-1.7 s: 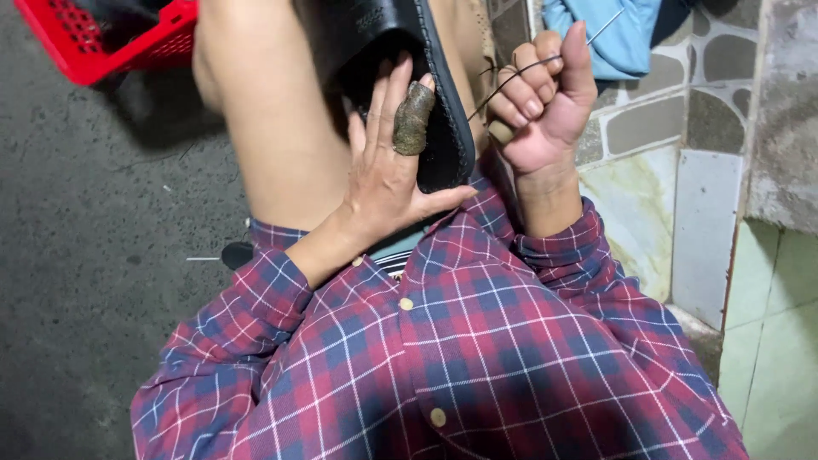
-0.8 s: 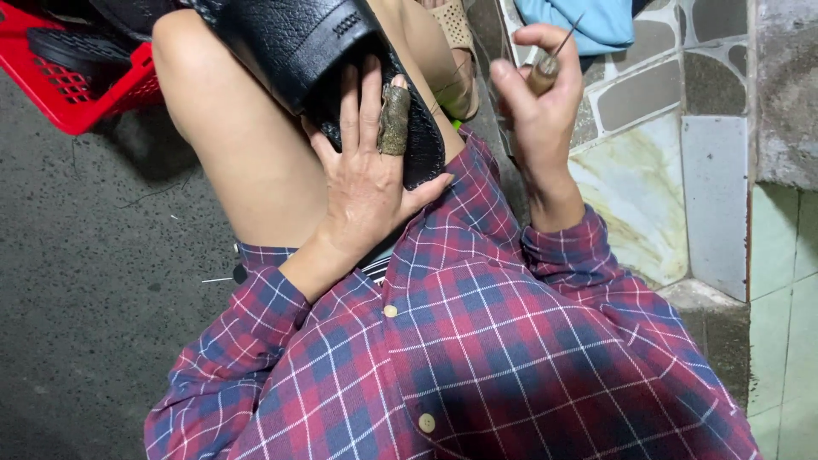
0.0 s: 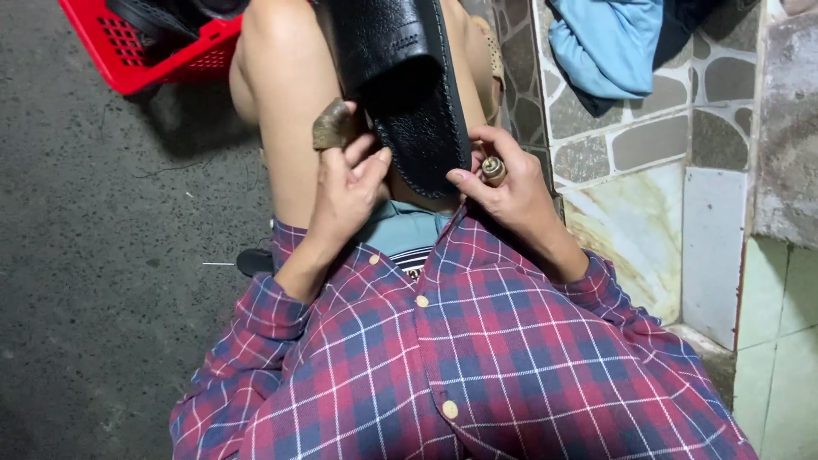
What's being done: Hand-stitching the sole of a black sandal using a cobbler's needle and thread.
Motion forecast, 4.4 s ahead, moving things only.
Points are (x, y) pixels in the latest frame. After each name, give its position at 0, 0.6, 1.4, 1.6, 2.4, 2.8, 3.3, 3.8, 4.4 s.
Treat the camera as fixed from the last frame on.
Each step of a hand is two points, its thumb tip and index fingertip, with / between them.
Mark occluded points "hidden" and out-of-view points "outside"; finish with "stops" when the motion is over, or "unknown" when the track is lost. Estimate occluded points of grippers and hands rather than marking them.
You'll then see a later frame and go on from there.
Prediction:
black slide sandal: (403, 70) (287, 47) (279, 110) (292, 105) (276, 109) (261, 119) (411, 27) hidden hidden
wooden-handled stitching awl: (492, 167) (485, 86) (446, 72) (461, 51) (457, 56) (433, 88) (596, 88) (544, 46) outside
left hand: (384, 150)/(339, 104) (273, 128)/(275, 113) (102, 152)/(196, 128) (158, 152)/(207, 134) (152, 169)/(197, 121) (159, 167)/(199, 151) (252, 157)/(239, 116) (313, 162)/(311, 136) (341, 146)/(345, 131)
right hand: (451, 175)/(468, 135) (439, 116)/(414, 74) (416, 105)/(382, 80) (428, 47)/(391, 39) (424, 54)/(392, 43) (406, 120)/(365, 65) (558, 90)/(529, 16) unknown

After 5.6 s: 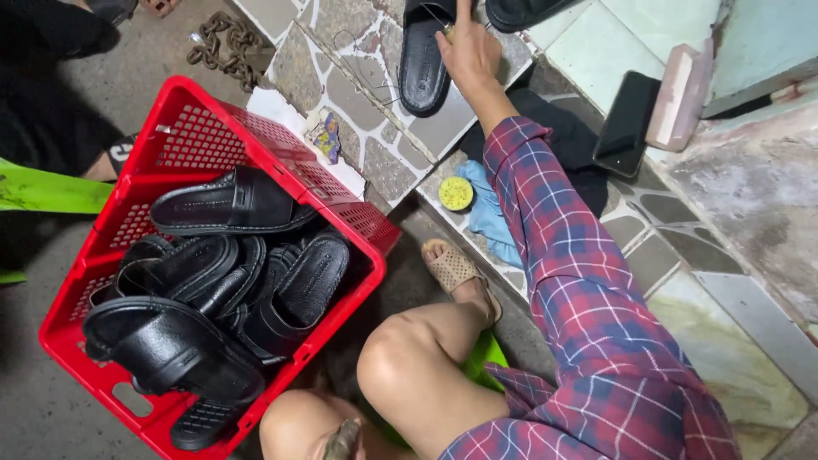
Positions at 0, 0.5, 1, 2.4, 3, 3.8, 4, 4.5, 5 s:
wooden-handled stitching awl: (450, 33) outside hidden (489, 266) (486, 207) outside outside outside (438, 455)
black slide sandal: (173, 351) (173, 351) (173, 351) (153, 351) (175, 338) (232, 382) (272, 405) (289, 425) (301, 401)
right hand: (441, 33)/outside outside (543, 88)/(541, 62) (484, 275)/(477, 254) (491, 210)/(476, 202) outside/(407, 436) outside/(393, 456) outside/(392, 459) outside/(397, 436)

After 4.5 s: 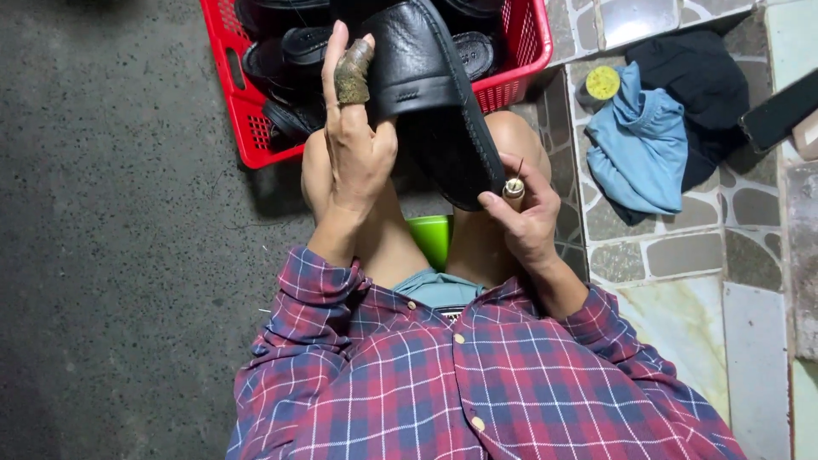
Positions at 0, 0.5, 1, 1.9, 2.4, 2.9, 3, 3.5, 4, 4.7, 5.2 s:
wooden-handled stitching awl: (514, 190) (538, 176) (528, 183) (551, 172) (570, 166) (613, 176) (655, 157) (531, 145) (490, 127) (511, 213) (483, 142)
black slide sandal: (428, 96) (429, 104) (437, 96) (453, 98) (506, 89) (514, 109) (535, 107) (502, 245) (471, 222) (469, 256) (461, 215)
dark stitching thread: hidden hidden hidden (448, 178) (344, 163) (353, 188) (468, 159) (369, 268) (383, 247) (384, 291) (373, 252)
left hand: (370, 121)/(366, 43) (392, 136)/(378, 121) (453, 164)/(440, 142) (431, 241)/(434, 243) (181, 201)/(163, 196) (443, 199)/(446, 182) (420, 208)/(396, 218) (499, 411)/(507, 402) (458, 343)/(457, 357) outside (187, 370)/(200, 356)
right hand: (484, 195)/(502, 157) (508, 179)/(508, 152) (497, 183)/(507, 149) (527, 175)/(521, 155) (541, 165)/(548, 159) (575, 173)/(581, 143) (597, 160)/(612, 122) (522, 188)/(515, 179) (474, 157)/(483, 133) (490, 220)/(486, 193) (464, 153)/(461, 135)

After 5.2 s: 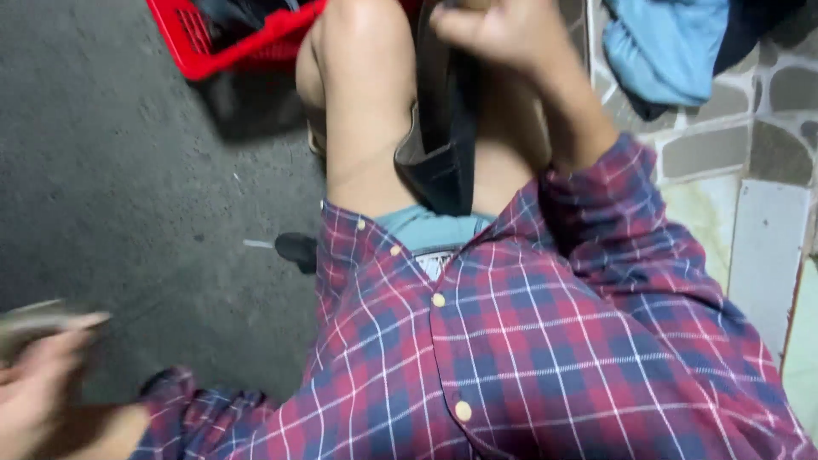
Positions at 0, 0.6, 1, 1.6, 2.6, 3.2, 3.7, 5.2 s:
wooden-handled stitching awl: (467, 5) outside (494, 94) (492, 105) (493, 98) (494, 105) (501, 101) (472, 81)
black slide sandal: (441, 115) (437, 101) (429, 92) (435, 95) (437, 92) (438, 94) (435, 98) (436, 86)
dark stitching thread: (345, 172) (356, 148) (367, 123) (367, 123) (367, 123) (367, 123) (367, 123) (399, 104)
left hand: (132, 323)/(146, 305) (385, 71)/(384, 34) (444, 33)/outside (448, 33)/outside (453, 30)/outside (450, 32)/outside (451, 33)/outside (408, 126)/(398, 115)
right hand: (441, 25)/outside outside (488, 108)/(483, 62) (488, 120)/(469, 82) (486, 115)/(470, 78) (488, 118)/(465, 82) (483, 121)/(461, 77) (480, 86)/(443, 74)

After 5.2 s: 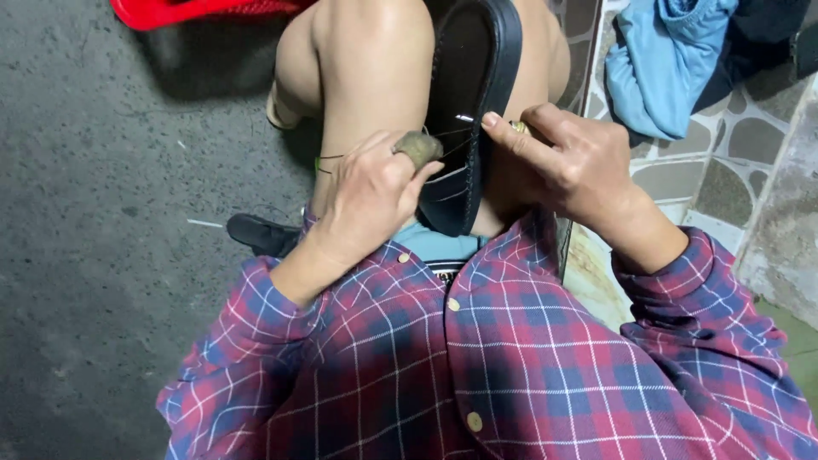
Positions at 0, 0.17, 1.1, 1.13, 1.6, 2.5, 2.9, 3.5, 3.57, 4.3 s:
wooden-handled stitching awl: (516, 129) (521, 131) (580, 148) (595, 153) (562, 169) (520, 176) (758, 131) (540, 144) (526, 136) (548, 126)
dark stitching thread: (428, 135) (443, 134) (469, 130) (476, 132) (465, 125) (461, 136) (511, 122) (464, 131) (461, 130) hidden
left hand: (440, 167)/(431, 154) (445, 177)/(445, 167) (472, 129)/(467, 100) (474, 128)/(470, 100) (440, 151)/(439, 147) (461, 142)/(466, 150) (444, 133)/(448, 126) (467, 146)/(430, 153) (465, 145)/(432, 154) unknown
right hand: (521, 134)/(488, 117) (519, 134)/(491, 117) (563, 173)/(534, 134) (577, 180)/(553, 139) (524, 174)/(531, 144) (501, 188)/(498, 160) (771, 104)/(750, 81) (515, 148)/(537, 101) (494, 144)/(518, 108) (494, 133)/(504, 134)

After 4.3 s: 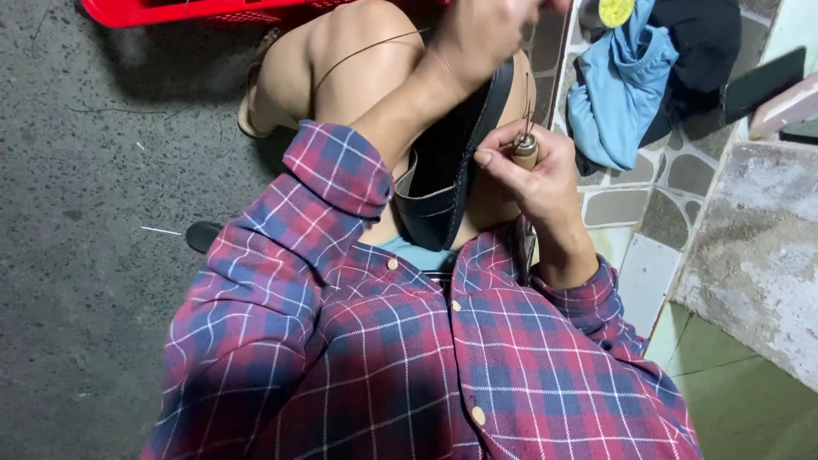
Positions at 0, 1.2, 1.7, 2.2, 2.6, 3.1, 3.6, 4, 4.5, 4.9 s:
wooden-handled stitching awl: (524, 148) (520, 171) (519, 168) (521, 164) (514, 143) (502, 143) (501, 145) (528, 160) (629, 194) (541, 183)
black slide sandal: (454, 147) (449, 135) stops
dark stitching thread: hidden (359, 118) (318, 103) (318, 103) (318, 103) (426, 147) (441, 132) (445, 144) (442, 121) (345, 116)
right hand: (475, 152)/(484, 153) (500, 180)/(492, 144) (504, 175)/(486, 140) (502, 171)/(482, 132) (493, 152)/(476, 131) (499, 148)/(473, 128) (496, 171)/(478, 136) (503, 182)/(487, 139) (596, 203)/(595, 156) (527, 194)/(519, 151)

